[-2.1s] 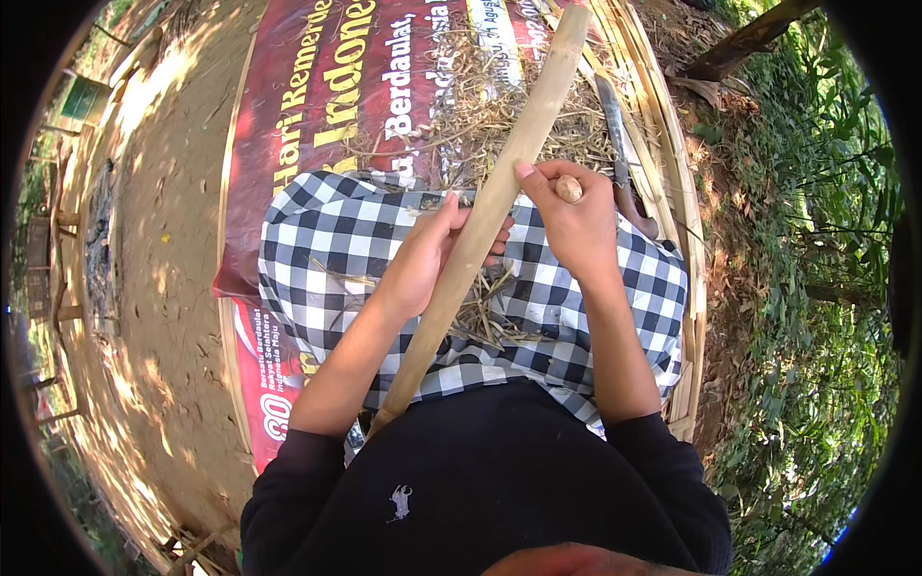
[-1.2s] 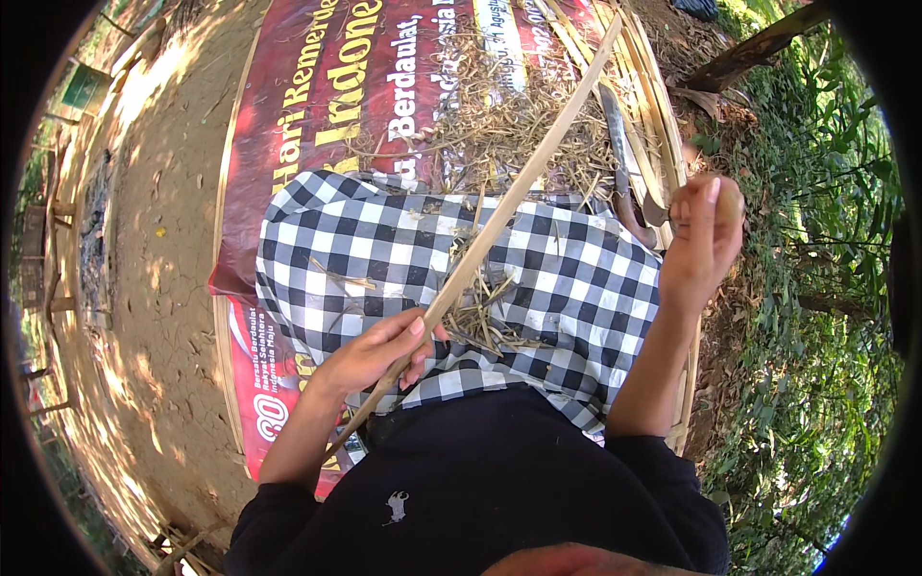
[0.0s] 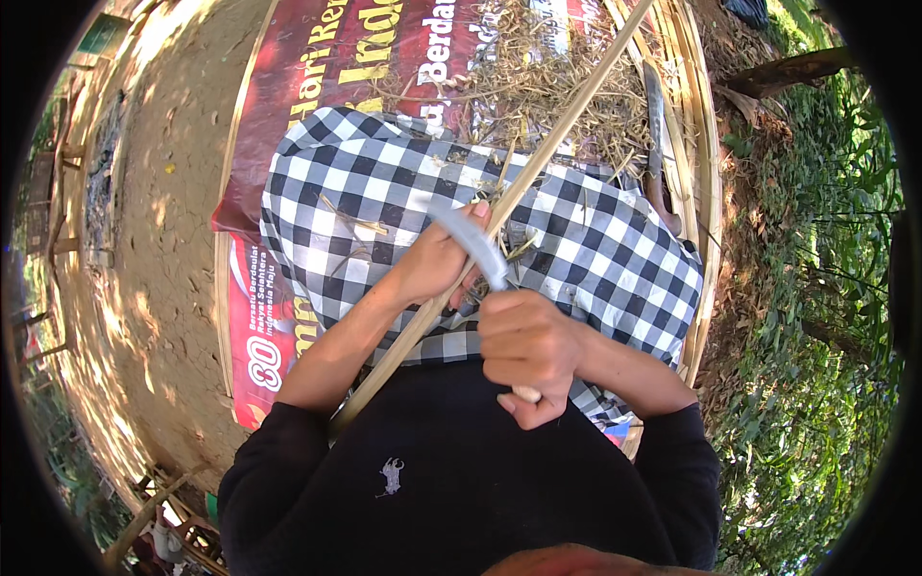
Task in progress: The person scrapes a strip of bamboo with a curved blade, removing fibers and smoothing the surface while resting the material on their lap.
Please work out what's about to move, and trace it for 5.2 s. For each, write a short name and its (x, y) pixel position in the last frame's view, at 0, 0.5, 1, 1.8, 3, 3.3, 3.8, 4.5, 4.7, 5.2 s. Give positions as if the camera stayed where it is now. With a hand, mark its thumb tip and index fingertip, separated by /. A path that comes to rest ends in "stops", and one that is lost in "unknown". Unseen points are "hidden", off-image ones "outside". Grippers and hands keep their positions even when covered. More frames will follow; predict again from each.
long flat bamboo strip: (503, 210) (516, 207) (522, 201) (523, 223) (512, 217) (501, 194) (493, 189) (507, 224) (507, 216) (499, 208)
curved knife with pale wooden handle: (496, 275) (510, 264) (542, 218) (536, 232) (578, 178) (602, 181) (571, 224) (535, 217) (575, 179) (572, 199)
left hand: (484, 211)/(488, 251) (495, 205)/(498, 244) (498, 200)/(502, 240) (505, 220)/(505, 259) (492, 237)/(486, 265) (461, 204)/(513, 231) (473, 184)/(489, 227) (491, 206)/(492, 249) (487, 210)/(485, 246) (466, 223)/(463, 261)
right hand: (514, 390)/(528, 367) (515, 374)/(526, 353) (536, 334)/(548, 312) (533, 347)/(543, 323) (559, 285)/(573, 268) (563, 295)/(580, 278) (539, 336)/(558, 321) (536, 326)/(544, 305) (550, 308)/(560, 289) (550, 316)/(561, 300)

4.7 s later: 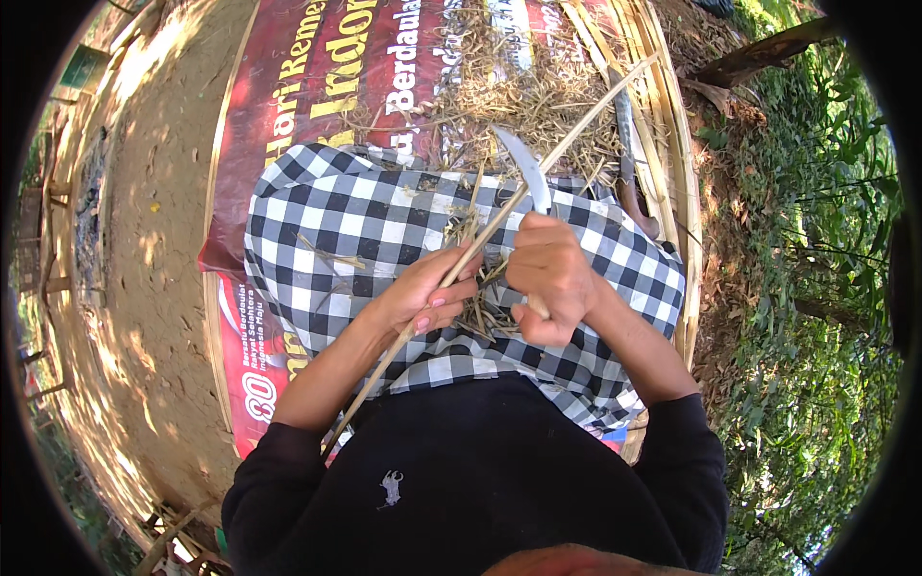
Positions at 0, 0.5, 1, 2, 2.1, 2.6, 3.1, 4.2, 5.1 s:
long flat bamboo strip: (480, 243) (471, 236) (467, 255) (466, 263) (468, 268) (462, 286) (451, 250) (476, 233) (491, 249)
curved knife with pale wooden handle: (542, 202) (541, 221) (532, 241) (627, 155) (605, 174) (613, 153) (600, 159) (539, 216) (563, 192)
left hand: (460, 239)/(461, 275) (442, 254)/(441, 291) (428, 282)/(425, 319) (413, 319)/(403, 345) (413, 328)/(401, 351) (402, 343)/(395, 374) (400, 307)/(397, 340) (446, 277)/(434, 299) (453, 301)/(436, 321)
right hand: (529, 330)/(535, 311) (530, 338)/(538, 321) (537, 330)/(546, 310) (593, 247)/(606, 231) (589, 260)/(601, 243) (588, 236)/(602, 221) (576, 246)/(593, 236) (530, 335)/(540, 317) (536, 315)/(549, 295)

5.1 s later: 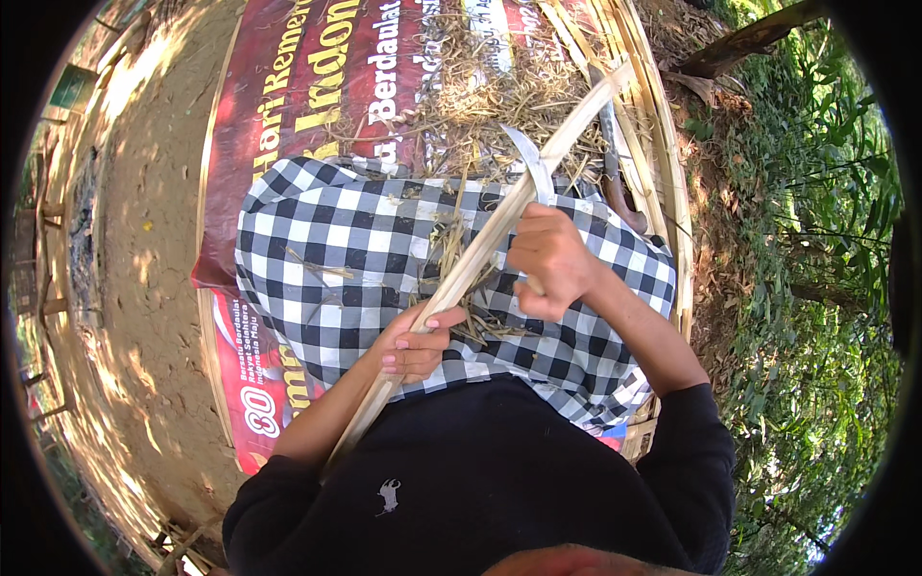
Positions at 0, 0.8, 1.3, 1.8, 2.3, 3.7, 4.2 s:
long flat bamboo strip: (477, 252) (470, 266) (468, 254) (465, 248) (480, 262) (462, 258) (460, 269)
curved knife with pale wooden handle: (545, 192) (547, 181) (536, 232) (512, 258) (566, 186) (554, 190) (589, 151)
left hand: (442, 306)/(425, 326) (433, 301)/(429, 336) (432, 284)/(433, 328) (428, 287)/(435, 324) (440, 290)/(440, 326) (421, 292)/(427, 326) (417, 306)/(421, 341)
right hand: (524, 316)/(536, 295) (537, 305)/(546, 284) (539, 322)/(552, 303) (525, 350)/(535, 328) (548, 297)/(562, 275) (548, 290)/(561, 269) (573, 235)/(586, 219)

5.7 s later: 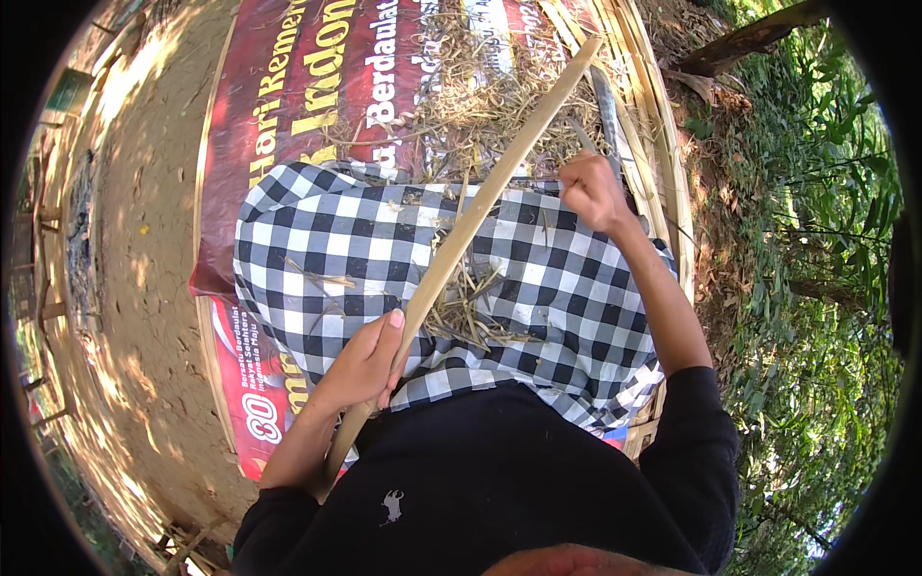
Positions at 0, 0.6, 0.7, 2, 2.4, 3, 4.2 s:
long flat bamboo strip: (451, 251) (445, 215) (449, 200) (466, 233) (455, 229) (455, 240) (442, 230)
curved knife with pale wooden handle: (588, 147) (472, 283) (474, 278) (523, 193) (472, 292) (521, 216) (612, 171)
left hand: (396, 312)/(404, 350) (417, 229)/(440, 261) (418, 224)/(442, 258) (447, 235)/(464, 269) (435, 236)/(451, 277) (438, 237)/(449, 281) (409, 242)/(427, 286)
right hand: (572, 197)/(584, 193) (473, 390)/(485, 377) (480, 383)/(488, 369) (518, 343)/(522, 323) (510, 389)/(511, 367) (522, 345)/(530, 325) (616, 236)/(627, 229)

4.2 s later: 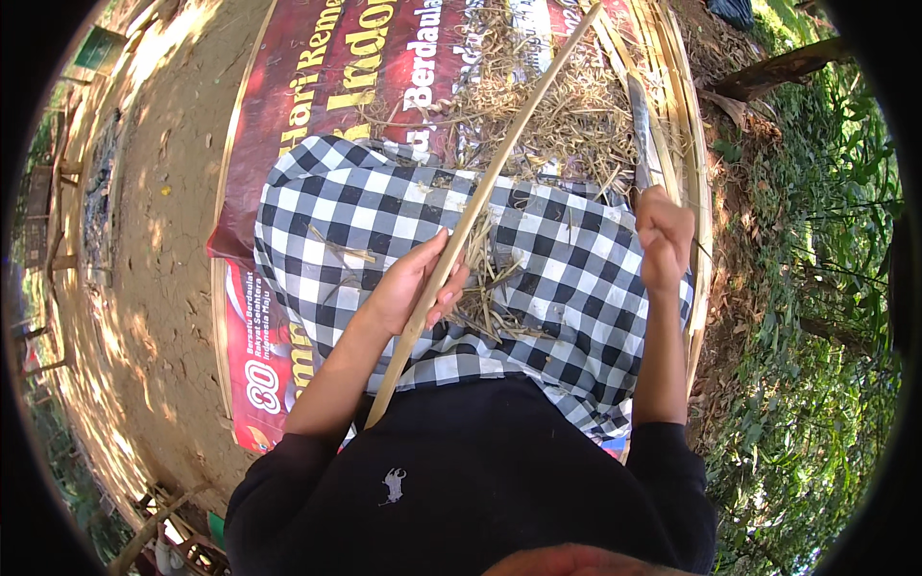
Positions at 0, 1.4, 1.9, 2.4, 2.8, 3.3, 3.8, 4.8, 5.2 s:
long flat bamboo strip: (470, 215) (481, 202) (479, 223) (515, 229) (522, 207) (515, 206) (523, 216) (509, 232) (510, 222)
curved knife with pale wooden handle: (643, 176) (577, 251) (510, 274) (500, 273) (510, 252) (518, 246) (522, 261) (530, 247) (519, 269)
left hand: (436, 223)/(448, 268) (473, 260)/(485, 221) (482, 280)/(488, 283) (494, 294)/(504, 294) (498, 289)/(508, 282) (495, 298)/(502, 291) (496, 305)/(504, 298) (483, 304)/(490, 301) (484, 284)/(484, 273)
right hand: (641, 240)/(651, 235) (552, 383)/(572, 361) (500, 388)/(515, 370) (520, 380)/(527, 359) (516, 378)/(525, 356) (529, 364)/(530, 344) (538, 352)/(540, 330) (535, 355)/(545, 333) (529, 386)/(536, 365)

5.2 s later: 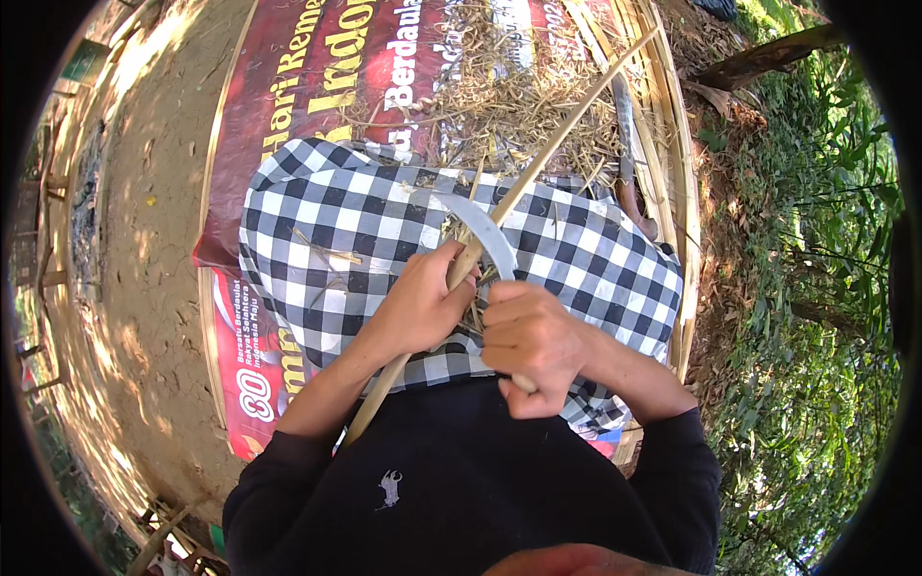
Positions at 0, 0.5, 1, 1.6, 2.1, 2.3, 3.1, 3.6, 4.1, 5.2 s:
long flat bamboo strip: (496, 217) (500, 222) (492, 245) (463, 202) (455, 212) (452, 219) (513, 166) (493, 175) (497, 202) (508, 200)
curved knife with pale wooden handle: (506, 265) (504, 264) (566, 188) (596, 196) (589, 216) (583, 215) (562, 235) (552, 247) (547, 245) (467, 322)
left hand: (471, 281)/(471, 270) (475, 284)/(467, 259) (470, 295)/(466, 269) (468, 210)/(490, 213) (447, 241)/(460, 242) (429, 313)/(438, 298) (470, 273)/(464, 234) (458, 243)/(474, 255) (447, 251)/(460, 283) (471, 231)/(479, 264)
right hand: (521, 382)/(526, 361) (525, 355)/(535, 334) (558, 293)/(571, 269) (575, 313)/(601, 293) (579, 328)/(596, 306) (569, 322)/(590, 304) (532, 359)/(562, 337) (530, 363)/(551, 341) (526, 362)/(548, 341) (482, 440)/(491, 422)

